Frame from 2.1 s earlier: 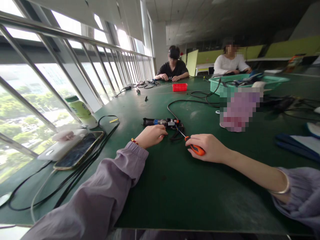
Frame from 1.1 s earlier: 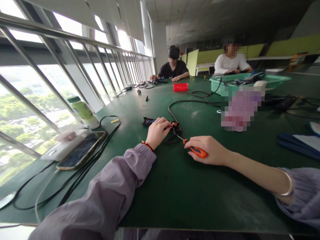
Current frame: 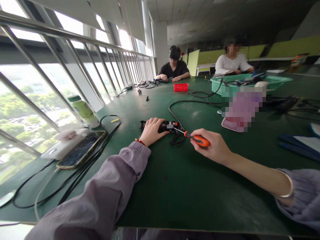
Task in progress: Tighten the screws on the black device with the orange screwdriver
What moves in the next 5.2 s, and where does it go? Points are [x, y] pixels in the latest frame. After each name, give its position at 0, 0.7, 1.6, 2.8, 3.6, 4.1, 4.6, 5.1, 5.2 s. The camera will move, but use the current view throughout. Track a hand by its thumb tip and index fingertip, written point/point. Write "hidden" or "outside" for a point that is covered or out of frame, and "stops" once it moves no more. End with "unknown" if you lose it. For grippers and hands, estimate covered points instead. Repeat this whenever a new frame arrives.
orange and black screwdriver: [195, 138] [201, 133] [202, 137] [199, 140] [199, 140] [208, 134] [204, 135] stops
black corded device: [161, 126] [160, 129] [163, 128] [163, 128] [163, 128] [169, 126] stops
left hand: [169, 132]/[166, 121] [172, 136]/[166, 124] [171, 133]/[169, 124] [171, 132]/[169, 123] [171, 131]/[169, 123] [177, 131]/[175, 122] stops
right hand: [193, 143]/[192, 138] [205, 134]/[203, 127] [201, 139]/[201, 132] [198, 143]/[197, 135] [198, 143]/[197, 135] [207, 134]/[207, 127] [203, 140]/[204, 129] [203, 140]/[205, 129] [202, 140]/[203, 132]

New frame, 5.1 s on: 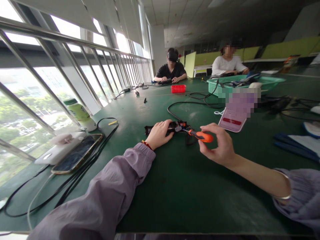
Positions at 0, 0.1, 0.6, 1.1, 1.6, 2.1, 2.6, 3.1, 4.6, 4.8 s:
right hand: [199, 141]/[201, 130] [198, 141]/[199, 133] [196, 142]/[196, 136] [198, 142]/[197, 135] [198, 141]/[198, 132] [198, 142]/[198, 133] [196, 144]/[195, 138] stops

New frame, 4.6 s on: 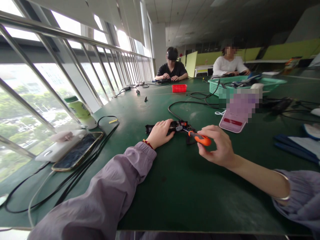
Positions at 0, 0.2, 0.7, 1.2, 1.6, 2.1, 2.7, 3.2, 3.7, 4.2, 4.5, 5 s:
orange and black screwdriver: [198, 137] [200, 141] [199, 139] [197, 136] [199, 135] [199, 136] [201, 139] [198, 136] [198, 140] [201, 141] stops
right hand: [198, 143]/[198, 135] [197, 144]/[197, 135] [197, 144]/[197, 135] [198, 142]/[199, 131] [200, 141]/[200, 131] [199, 141]/[199, 132] [198, 142]/[198, 134] [199, 142]/[198, 132] [198, 143]/[197, 135] [198, 142]/[196, 136] [198, 142]/[196, 138] [199, 143]/[196, 143]

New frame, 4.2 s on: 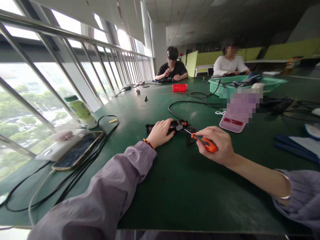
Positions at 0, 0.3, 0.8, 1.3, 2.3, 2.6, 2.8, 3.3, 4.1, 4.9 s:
right hand: [198, 142]/[197, 136] [199, 142]/[197, 138] [200, 142]/[196, 142] stops

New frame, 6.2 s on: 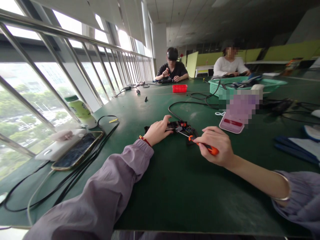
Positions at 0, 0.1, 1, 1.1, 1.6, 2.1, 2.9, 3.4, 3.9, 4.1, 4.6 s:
orange and black screwdriver: [202, 145] [201, 145] [196, 151] [196, 151] [192, 149] [196, 151] [192, 150] stops
black corded device: [166, 127] [163, 129] [121, 119] [123, 120] [126, 116] [173, 127] stops
left hand: [172, 132]/[172, 121] [171, 132]/[169, 124] [126, 122]/[123, 116] [126, 122]/[124, 116] [132, 118]/[131, 111] [178, 131]/[179, 121] [136, 127]/[146, 122] [135, 126]/[138, 127] [136, 123]/[138, 123] [138, 124]/[140, 124] [139, 124]/[141, 125]
right hand: [200, 144]/[195, 144] [199, 145]/[195, 145] [194, 153]/[192, 153] [194, 153]/[192, 153] [191, 153]/[189, 152] [192, 153]/[192, 152] [190, 156]/[187, 153] stops

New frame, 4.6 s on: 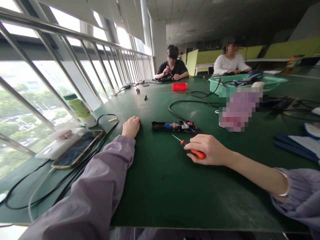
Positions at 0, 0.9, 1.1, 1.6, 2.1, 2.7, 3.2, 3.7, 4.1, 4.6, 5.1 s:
orange and black screwdriver: [191, 149] [211, 133] [208, 134] [205, 137] [204, 138] [202, 139] [200, 139] [204, 132] [203, 128] stops
black corded device: [173, 127] [173, 127] [168, 128] [165, 128] [165, 128] [165, 128] [164, 128] [164, 128] [165, 128] [163, 130] [163, 130]
left hand: [139, 123]/[141, 123] [171, 127]/[172, 125] [171, 127]/[172, 125] [172, 127]/[175, 127] [174, 129]/[175, 129] [179, 130]/[180, 129] [179, 130]/[180, 128] [179, 132]/[182, 131] [173, 133]/[172, 120] [176, 136]/[171, 124] [176, 136]/[171, 125]
right hand: [190, 155]/[186, 152] [208, 129]/[207, 136] [207, 131]/[205, 137] [203, 136]/[201, 142] [201, 138]/[200, 142] [198, 140]/[197, 142] [197, 140]/[196, 140] [204, 132]/[203, 131] [206, 131]/[206, 125] [204, 132]/[203, 126] [206, 131]/[205, 126]

